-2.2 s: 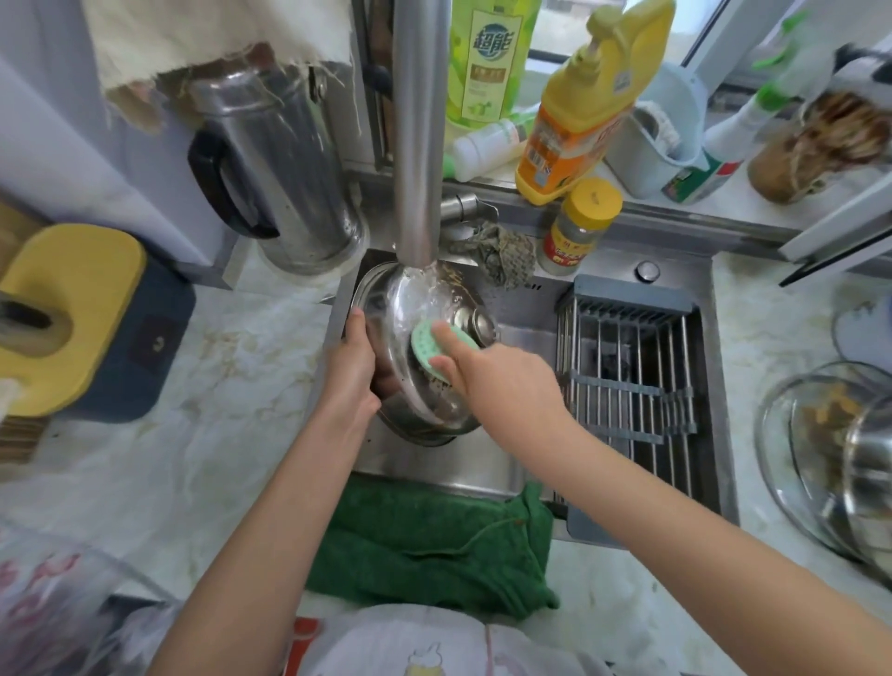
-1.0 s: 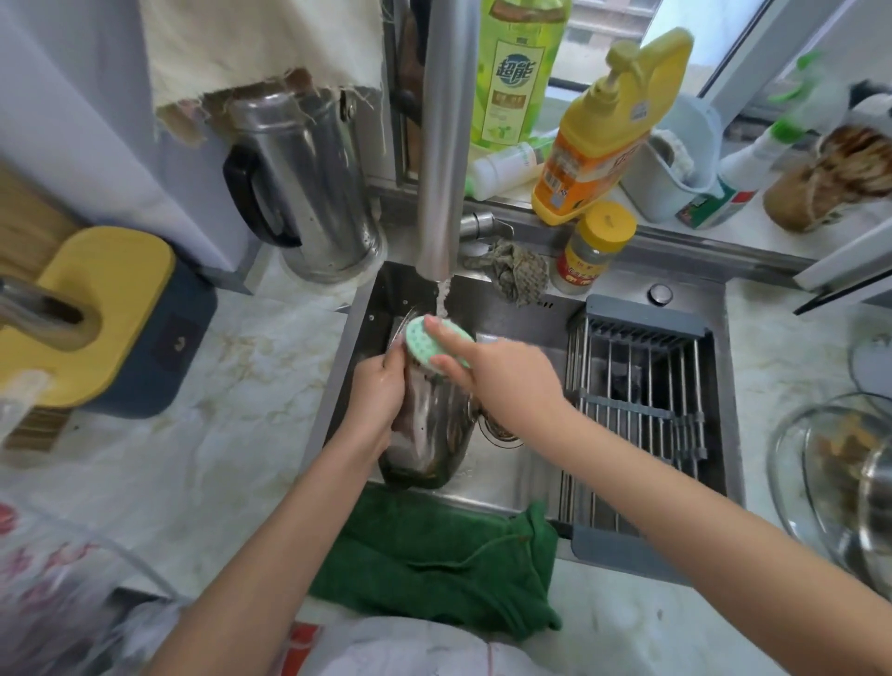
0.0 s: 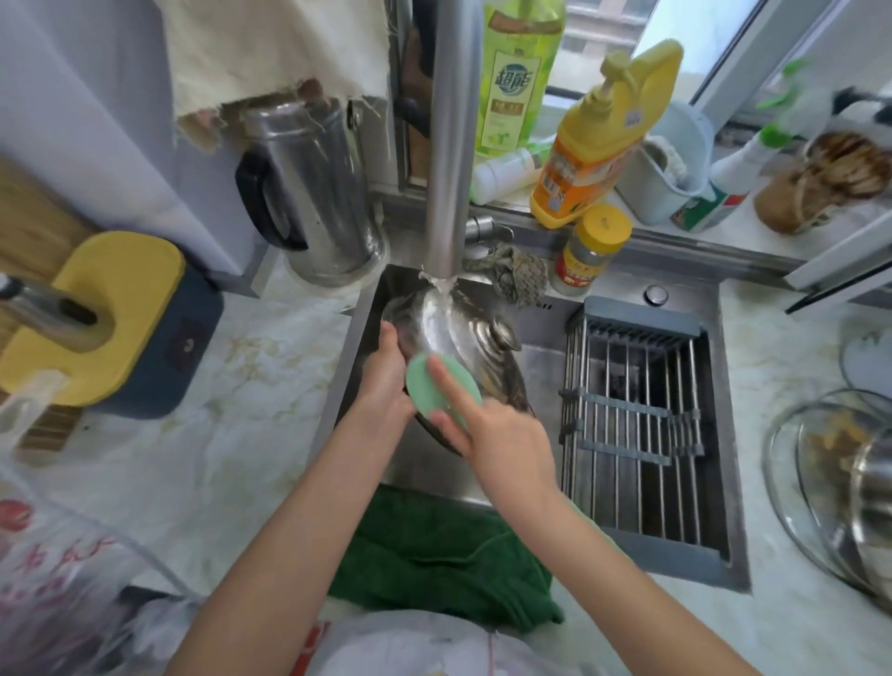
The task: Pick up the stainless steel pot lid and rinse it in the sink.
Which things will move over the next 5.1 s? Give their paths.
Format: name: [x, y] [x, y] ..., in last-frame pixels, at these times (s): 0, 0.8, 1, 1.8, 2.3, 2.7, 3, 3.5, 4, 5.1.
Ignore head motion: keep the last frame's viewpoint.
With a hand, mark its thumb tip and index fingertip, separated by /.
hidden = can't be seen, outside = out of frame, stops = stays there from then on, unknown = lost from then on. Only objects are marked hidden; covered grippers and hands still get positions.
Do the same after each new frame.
stainless steel pot lid: [453, 348] [440, 357] [420, 366] [403, 359] [403, 357] [435, 382] [439, 386] [436, 378] [427, 392] [502, 356]
green long-handled dish brush: [440, 387] [480, 378] [491, 388] [466, 377] [429, 357] [410, 330] [408, 341] [466, 291] [404, 332] [642, 358]
left hand: [392, 314]/[423, 344] [360, 323]/[403, 342] [340, 341]/[383, 350] [331, 332]/[368, 343] [339, 324]/[383, 338] [378, 311]/[407, 333] [378, 314]/[412, 328] [390, 329]/[402, 384] [387, 348]/[405, 383] [426, 306]/[446, 314]
right hand: [438, 404]/[439, 354] [482, 390]/[471, 348] [490, 386]/[480, 350] [472, 385]/[463, 344] [435, 368]/[431, 321] [425, 340]/[418, 293] [422, 350]/[413, 303] [464, 283]/[459, 259] [417, 333]/[403, 298] [594, 347]/[558, 346]

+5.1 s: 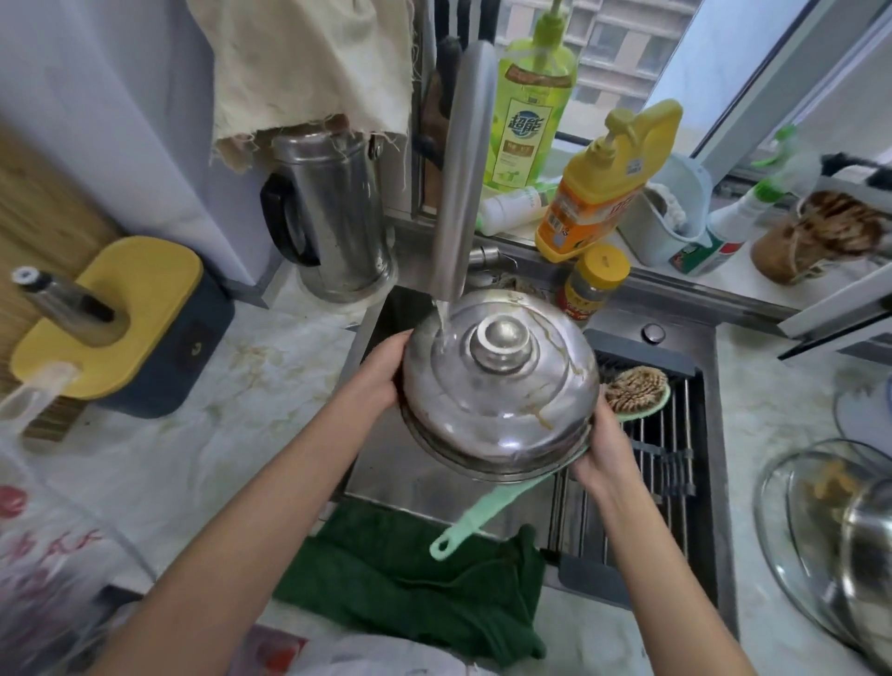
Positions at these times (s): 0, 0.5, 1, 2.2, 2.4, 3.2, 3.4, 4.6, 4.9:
stainless steel pot lid: [499, 383] [536, 375] [521, 376] [444, 392] [432, 352] [452, 402] [444, 355] [429, 385] [433, 402]
green long-handled dish brush: [634, 394] [670, 414] [645, 441] [446, 352] [463, 381] [471, 371] [465, 400] [545, 345] [486, 302]
left hand: [429, 329]/[447, 338] [462, 344]/[464, 325] [428, 352]/[423, 329] [406, 311]/[407, 311] [390, 294]/[393, 297] [415, 335]/[422, 324] [404, 324]/[393, 318] [419, 323]/[419, 347] [447, 332]/[452, 356]
right hand: [589, 381]/[554, 377] [624, 383]/[598, 381] [603, 404]/[584, 402] [449, 362]/[446, 319] [455, 405]/[467, 348] [461, 382]/[472, 330] [450, 410]/[458, 352] [514, 377]/[519, 372] [465, 330]/[461, 311]

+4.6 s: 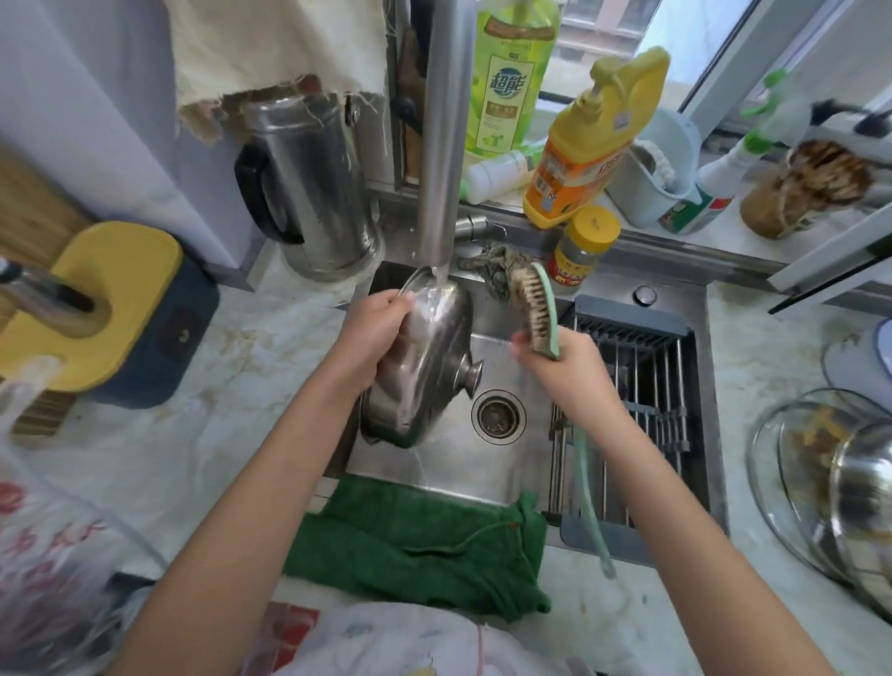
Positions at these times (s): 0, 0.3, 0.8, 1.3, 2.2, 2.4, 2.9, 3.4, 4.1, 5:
stainless steel pot lid: [424, 357] [428, 373] [456, 358] [426, 367] [425, 367] [425, 376] [428, 378] [426, 374] [428, 368] [439, 361]
green long-handled dish brush: [538, 309] [476, 269] [525, 256] [459, 305] [465, 310] [454, 322] [456, 327] [462, 330] [467, 326] [466, 288]
left hand: [409, 295]/[411, 318] [438, 302]/[446, 326] [459, 337]/[431, 336] [459, 340]/[441, 322] [458, 350]/[428, 344] [459, 348]/[425, 344] [456, 353]/[423, 353] [452, 349]/[419, 354] [453, 347]/[423, 350] [468, 335]/[441, 329]
right hand: [509, 344]/[514, 338] [457, 299]/[452, 280] [509, 293]/[512, 307] [457, 309]/[446, 269] [469, 317]/[452, 283] [465, 329]/[442, 298] [465, 328]/[444, 301] [463, 334]/[440, 301] [472, 328]/[447, 300] [468, 306]/[460, 269]

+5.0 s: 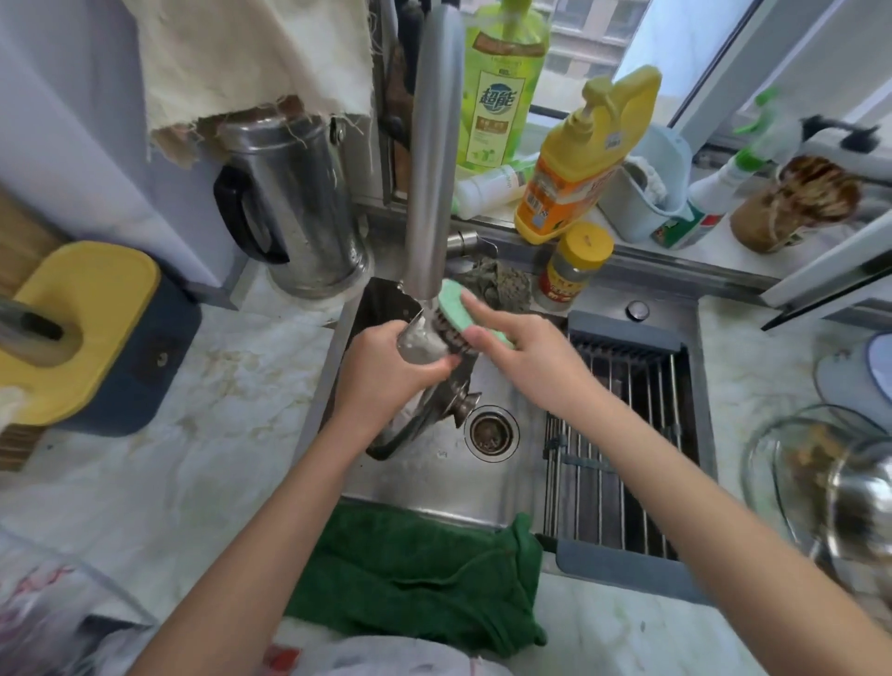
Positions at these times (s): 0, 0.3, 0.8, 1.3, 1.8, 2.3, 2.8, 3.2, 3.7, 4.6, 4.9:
stainless steel pot lid: [429, 390] [417, 409] [410, 422] [415, 417] [418, 387] [456, 380] [508, 354] [510, 367] [448, 358] [439, 360] [467, 363]
green long-handled dish brush: [457, 315] [415, 350] [424, 344] [436, 329] [519, 352] [573, 386] [628, 375] [623, 373] [513, 314] [532, 326] [582, 383]
left hand: [459, 363]/[431, 358] [435, 385]/[411, 373] [429, 389]/[406, 389] [430, 386]/[410, 382] [391, 345]/[381, 367] [368, 317]/[403, 334] [422, 325]/[423, 312] [429, 349]/[430, 328] [467, 407]/[432, 353] [453, 388]/[483, 367] [368, 413]/[382, 426]
right hand: [460, 334]/[451, 294] [428, 368]/[418, 325] [434, 360]/[424, 320] [441, 345]/[433, 304] [508, 359]/[503, 381] [549, 389]/[512, 401] [601, 354]/[561, 369] [595, 349]/[558, 366] [482, 322]/[470, 348] [495, 329]/[482, 349] [554, 357]/[516, 366]

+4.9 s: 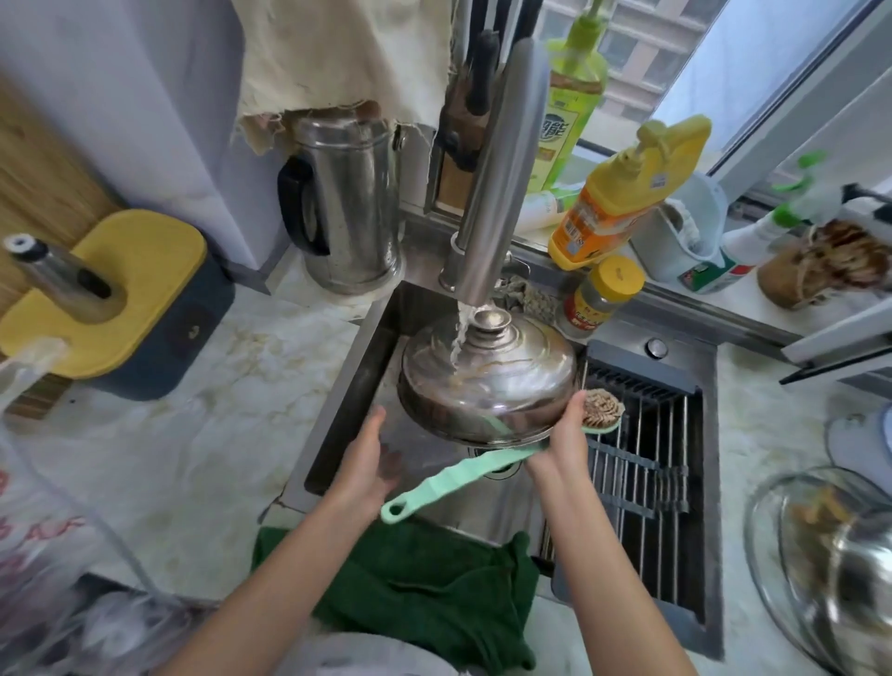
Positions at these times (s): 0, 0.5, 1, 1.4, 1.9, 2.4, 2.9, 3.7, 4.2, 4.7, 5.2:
stainless steel pot lid: [488, 376] [456, 370] [442, 384] [447, 391] [446, 388] [439, 380] [425, 364] [390, 358] [382, 342] [395, 347] [400, 355]
green long-handled dish brush: [599, 411] [618, 380] [466, 375] [465, 341] [444, 352] [490, 401] [445, 379] [473, 379] [446, 387] [449, 382] [463, 383]
left hand: [386, 412]/[397, 427] [382, 322]/[408, 338] [383, 328]/[406, 343] [395, 331]/[425, 348] [390, 330]/[420, 348] [361, 331]/[387, 347] [346, 320]/[374, 339] [305, 323]/[335, 333] [297, 302]/[326, 313] [311, 306]/[343, 320] [322, 313]/[351, 328]
right hand: [575, 382]/[535, 386] [572, 390]/[611, 388] [470, 397]/[464, 351] [474, 360]/[474, 319] [456, 384]/[446, 337] [502, 422]/[505, 376] [458, 408]/[451, 363] [490, 390]/[480, 360] [477, 405]/[460, 366] [482, 400]/[457, 366] [491, 396]/[465, 361]

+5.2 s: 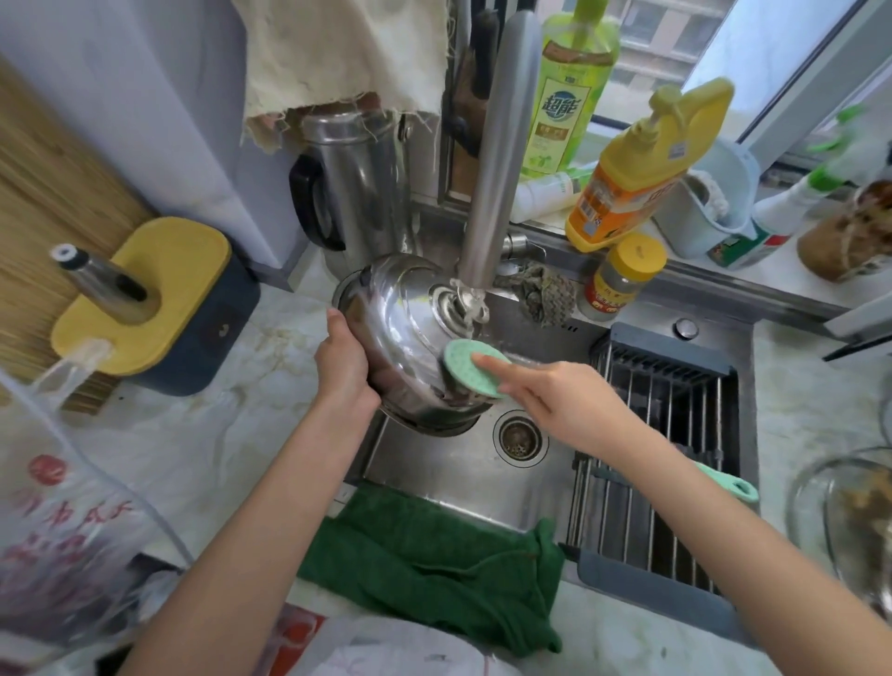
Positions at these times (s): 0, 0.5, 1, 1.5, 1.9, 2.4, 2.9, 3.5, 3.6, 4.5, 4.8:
stainless steel pot lid: [415, 343] [433, 351] [467, 356] [513, 343] [526, 339] [487, 380] [489, 361] [434, 377] [432, 372] [458, 362] [466, 361]
green long-handled dish brush: [475, 368] [497, 404] [595, 356] [651, 357] [637, 354] [591, 364] [604, 338] [552, 321] [547, 316] [575, 305] [587, 303]
left hand: [338, 305]/[367, 319] [351, 313]/[378, 327] [400, 329]/[426, 339] [441, 322]/[458, 326] [453, 341]/[478, 343] [472, 339]/[470, 307] [525, 384]/[534, 335] [469, 355]/[468, 322] [468, 351]/[460, 314] [474, 337]/[470, 319] [489, 348]/[481, 325]
right hand: [504, 379]/[478, 346] [525, 424]/[501, 387] [574, 351]/[524, 362] [602, 330]/[573, 343] [593, 328]/[562, 349] [548, 356]/[528, 377] [552, 335]/[534, 356] [512, 319]/[482, 340] [502, 314]/[477, 338] [524, 307]/[503, 324] [533, 305]/[513, 322]

